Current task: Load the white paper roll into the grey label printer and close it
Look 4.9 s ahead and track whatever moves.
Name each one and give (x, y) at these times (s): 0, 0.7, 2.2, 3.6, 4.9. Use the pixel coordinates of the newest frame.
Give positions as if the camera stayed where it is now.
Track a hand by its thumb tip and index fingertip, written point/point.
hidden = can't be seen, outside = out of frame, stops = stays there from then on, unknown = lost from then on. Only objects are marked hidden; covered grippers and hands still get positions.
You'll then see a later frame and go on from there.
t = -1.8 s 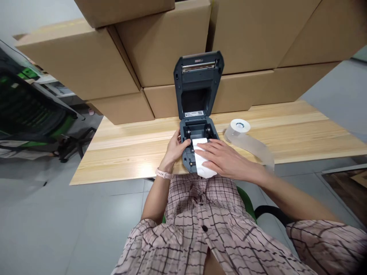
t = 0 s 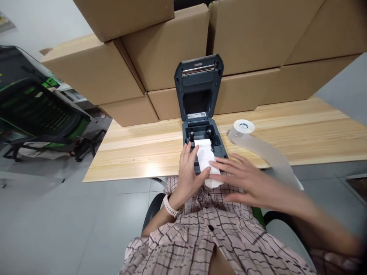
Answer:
grey label printer: (199, 120) (199, 118) (201, 139) (206, 137) (201, 118)
small white paper roll: (202, 144) (203, 144) hidden hidden (233, 137)
left hand: (209, 166)/(200, 144) (202, 171)/(215, 162) (195, 168)/(180, 151) (174, 145)/(181, 129) (190, 141)/(187, 123)
right hand: (222, 195)/(208, 174) (231, 35)/(210, 55) (214, 149)/(203, 146) (238, 145)/(230, 117) (244, 138)/(224, 137)

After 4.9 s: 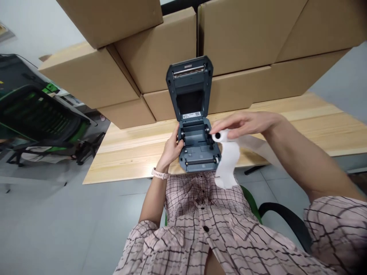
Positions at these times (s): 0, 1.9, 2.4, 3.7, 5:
small white paper roll: (221, 136) hidden hidden (216, 126) (216, 126)
large white paper roll: hidden (218, 123) (197, 135) stops
left hand: (186, 141)/(182, 123) (184, 140)/(180, 123) (183, 140)/(179, 124) (182, 139)/(183, 129) (196, 160)/(180, 139)
right hand: (232, 137)/(216, 136) (217, 137)/(208, 124) (202, 147)/(198, 135) (195, 177)/(187, 157) (198, 61)/(196, 56)

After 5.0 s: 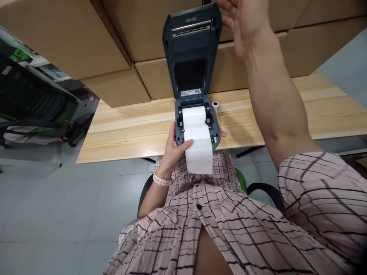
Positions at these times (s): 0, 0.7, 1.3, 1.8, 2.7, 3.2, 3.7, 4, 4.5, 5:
grey label printer: (194, 93) (196, 116) (197, 118) (197, 117) (197, 120) (197, 123) (197, 119) (196, 104) (194, 96) (194, 95)
left hand: (193, 140)/(177, 119) (165, 136)/(153, 113) (181, 134)/(172, 122) (183, 137)/(173, 121) (189, 159)/(192, 164) (179, 141)/(174, 125) (172, 140)/(175, 118) (159, 103)/(158, 89) (181, 123)/(177, 110) (179, 123)/(177, 110)
right hand: (204, 8)/(201, 4) (215, 127)/(199, 120) (212, 141)/(199, 130) (212, 143)/(199, 131) (197, 139)/(194, 129) (225, 136)/(221, 117) (220, 140)/(220, 110) (225, 68)/(213, 40) outside/(199, 9) (192, 124)/(187, 113)

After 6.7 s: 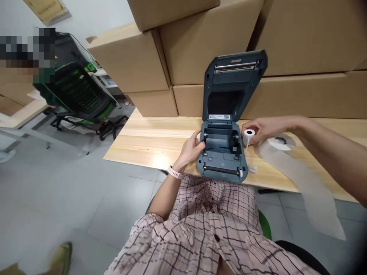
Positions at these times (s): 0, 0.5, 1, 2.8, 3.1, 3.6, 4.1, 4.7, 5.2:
grey label printer: (225, 121) (225, 121) (225, 121) (225, 121) (225, 121) (225, 121) (222, 120) (221, 144) (220, 148)
small white paper roll: (248, 136) (217, 139) hidden (219, 149) (220, 148) (219, 149) (219, 149) hidden hidden
left hand: (203, 144)/(203, 130) (204, 142)/(202, 130) (206, 143)/(203, 128) (208, 142)/(205, 127) (210, 143)/(204, 127) (220, 158)/(205, 133) (220, 171)/(199, 140) (207, 170)/(187, 143) (211, 155)/(198, 137)
right hand: (245, 143)/(245, 141) (217, 143)/(217, 139) unknown

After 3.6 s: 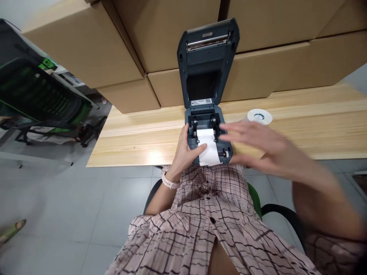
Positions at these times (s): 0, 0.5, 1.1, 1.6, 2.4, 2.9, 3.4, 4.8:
grey label printer: (206, 103) (205, 105) (206, 130) (206, 133) (207, 133) (205, 132) (205, 132) (206, 106)
left hand: (206, 143)/(189, 122) (208, 156)/(184, 130) (195, 158)/(173, 135) (197, 142)/(182, 126) (192, 150)/(181, 133) (190, 163)/(198, 170) (216, 165)/(217, 170) (195, 131)/(187, 118)
right hand: (229, 159)/(217, 140) (223, 14)/(218, 27) (224, 151)/(218, 135) (232, 154)/(217, 145) (234, 153)/(220, 149) (220, 146)/(206, 142) (215, 140)/(205, 143) (219, 88)/(209, 82)

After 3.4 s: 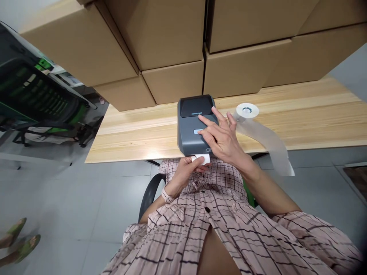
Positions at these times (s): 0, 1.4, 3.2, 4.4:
grey label printer: (198, 126) (196, 100) stops
small white paper roll: hidden (198, 129) (221, 108) hidden
large white paper roll: (247, 113) (247, 113) (247, 113) (208, 112)
left hand: (207, 155)/(209, 161) (189, 125)/(181, 114) (184, 126)/(181, 111) unknown
right hand: (205, 132)/(196, 136) (207, 83)/(199, 78) (225, 108)/(217, 102) (218, 128)/(204, 110)

